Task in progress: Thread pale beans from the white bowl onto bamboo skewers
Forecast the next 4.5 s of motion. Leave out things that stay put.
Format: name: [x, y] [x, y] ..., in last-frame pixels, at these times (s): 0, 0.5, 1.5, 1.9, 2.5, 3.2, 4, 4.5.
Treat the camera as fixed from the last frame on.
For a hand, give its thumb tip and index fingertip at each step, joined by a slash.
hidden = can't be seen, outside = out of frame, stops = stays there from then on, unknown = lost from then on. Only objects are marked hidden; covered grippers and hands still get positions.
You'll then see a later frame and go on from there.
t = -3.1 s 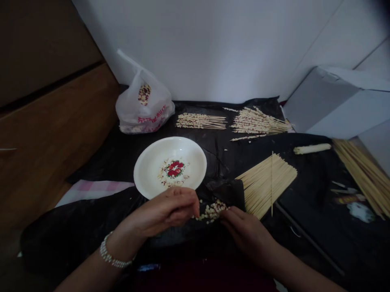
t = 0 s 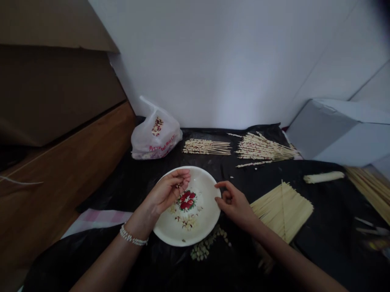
white bowl with red flower pattern: [186, 206] [191, 204] [191, 204] [191, 204] [203, 187] stops
bamboo skewer: [283, 211] [283, 211] [272, 196] [268, 189] [247, 181] [228, 173] [230, 172] [235, 179]
handful of pale beans: hidden hidden hidden hidden hidden hidden [212, 191] [215, 202]
left hand: [185, 182]/[187, 172] [201, 200]/[208, 196] [198, 219]/[205, 221] [185, 190]/[188, 184] [187, 165]/[191, 162] [201, 175]/[205, 174] [206, 171]/[210, 171] [223, 196]/[220, 200]
right hand: [216, 197]/[214, 190] [287, 193]/[281, 191] [291, 208]/[283, 204] [273, 197]/[265, 187] [227, 187]/[230, 175] [227, 186]/[226, 178] [227, 184]/[225, 178] [230, 183]/[228, 177]

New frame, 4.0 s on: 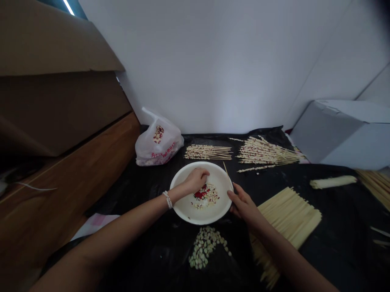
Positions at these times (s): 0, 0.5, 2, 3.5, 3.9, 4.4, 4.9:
white bowl with red flower pattern: [202, 193] [201, 193] [195, 206] stops
bamboo skewer: [229, 178] [233, 185] [233, 177] [216, 186] [213, 188] [211, 190] [211, 190]
handful of pale beans: [211, 197] [213, 209] [193, 184] [190, 192] stops
left hand: [206, 176]/[211, 176] [222, 203]/[220, 206] [197, 173]/[198, 174] [196, 183]/[201, 181] [197, 181]/[200, 175] stops
right hand: [225, 189]/[225, 183] [228, 189]/[228, 183] [236, 182]/[230, 183] [226, 191]/[219, 183] [225, 193]/[221, 187] [225, 197]/[219, 186] [225, 198]/[218, 187]

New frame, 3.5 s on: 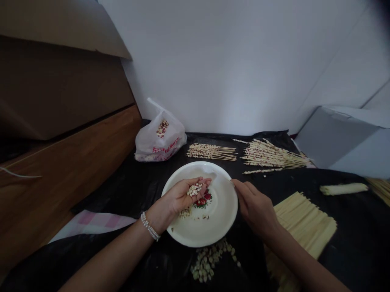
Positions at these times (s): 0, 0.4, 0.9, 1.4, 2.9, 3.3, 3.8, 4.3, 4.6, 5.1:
bamboo skewer: [230, 181] [227, 185] [227, 184] [225, 185] [229, 189] [227, 189] [228, 190] [227, 188] [218, 182] [218, 178]
left hand: [202, 180]/[208, 179] [203, 178]/[207, 172] [206, 178]/[207, 173] [208, 176]/[208, 173] [211, 182]/[210, 177] [209, 178]/[208, 174] [210, 179]/[212, 177] [208, 176]/[209, 174] [208, 175]/[210, 175] [199, 177]/[206, 175]
right hand: [237, 190]/[228, 182] [236, 192]/[230, 185] [237, 196]/[230, 183] [236, 197]/[228, 185] [236, 200]/[228, 189] [236, 201]/[229, 189] [237, 204]/[229, 191] [236, 201]/[229, 190] [236, 202]/[229, 192] [238, 198]/[232, 187]

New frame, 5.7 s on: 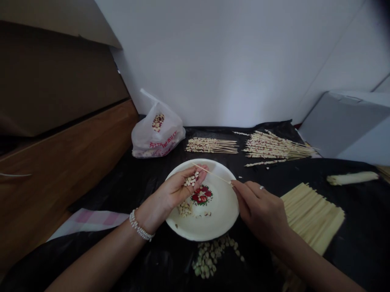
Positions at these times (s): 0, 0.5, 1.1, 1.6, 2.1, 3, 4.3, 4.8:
bamboo skewer: [219, 178] [221, 178] [221, 178] [222, 178] [222, 178] [226, 183] [220, 179] [220, 178]
handful of pale beans: [191, 181] [188, 181] [187, 180] [186, 180] [187, 180] [196, 187] [189, 180] [186, 177]
left hand: [199, 171]/[199, 159] [195, 167]/[195, 161] [193, 165]/[193, 160] [193, 166]/[192, 158] [195, 168]/[193, 161] [206, 174]/[205, 170] [194, 170]/[197, 162] [192, 169]/[193, 159]

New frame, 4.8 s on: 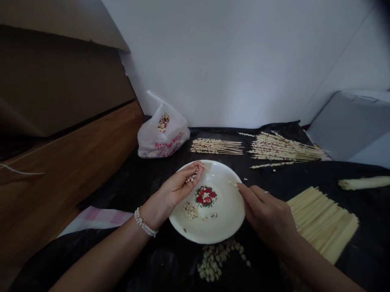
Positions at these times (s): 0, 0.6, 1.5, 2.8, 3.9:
handful of pale beans: [191, 178] [190, 178] [190, 178] [193, 181] [201, 188]
left hand: [197, 170]/[198, 160] [197, 168]/[196, 160] [196, 166]/[194, 157] [199, 169]/[199, 161] [210, 178]/[212, 172]

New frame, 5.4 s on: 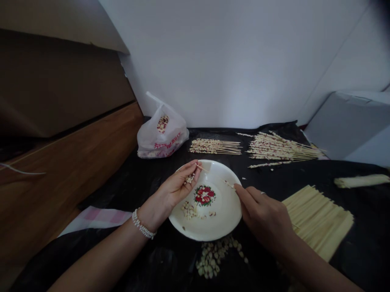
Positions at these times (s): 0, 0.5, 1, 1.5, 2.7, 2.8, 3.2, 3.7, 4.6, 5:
handful of pale beans: [190, 178] [189, 179] [189, 179] [191, 179] [191, 182] [191, 182] [190, 182] [197, 187] [196, 186] [192, 180]
left hand: [195, 169]/[195, 160] [193, 166]/[194, 160] [193, 166]/[193, 160] [193, 164]/[195, 162] [197, 169]/[197, 165] [198, 169]/[198, 165] [197, 166]/[197, 163] [206, 173]/[205, 170] [202, 182]/[204, 167] [197, 172]/[200, 165]

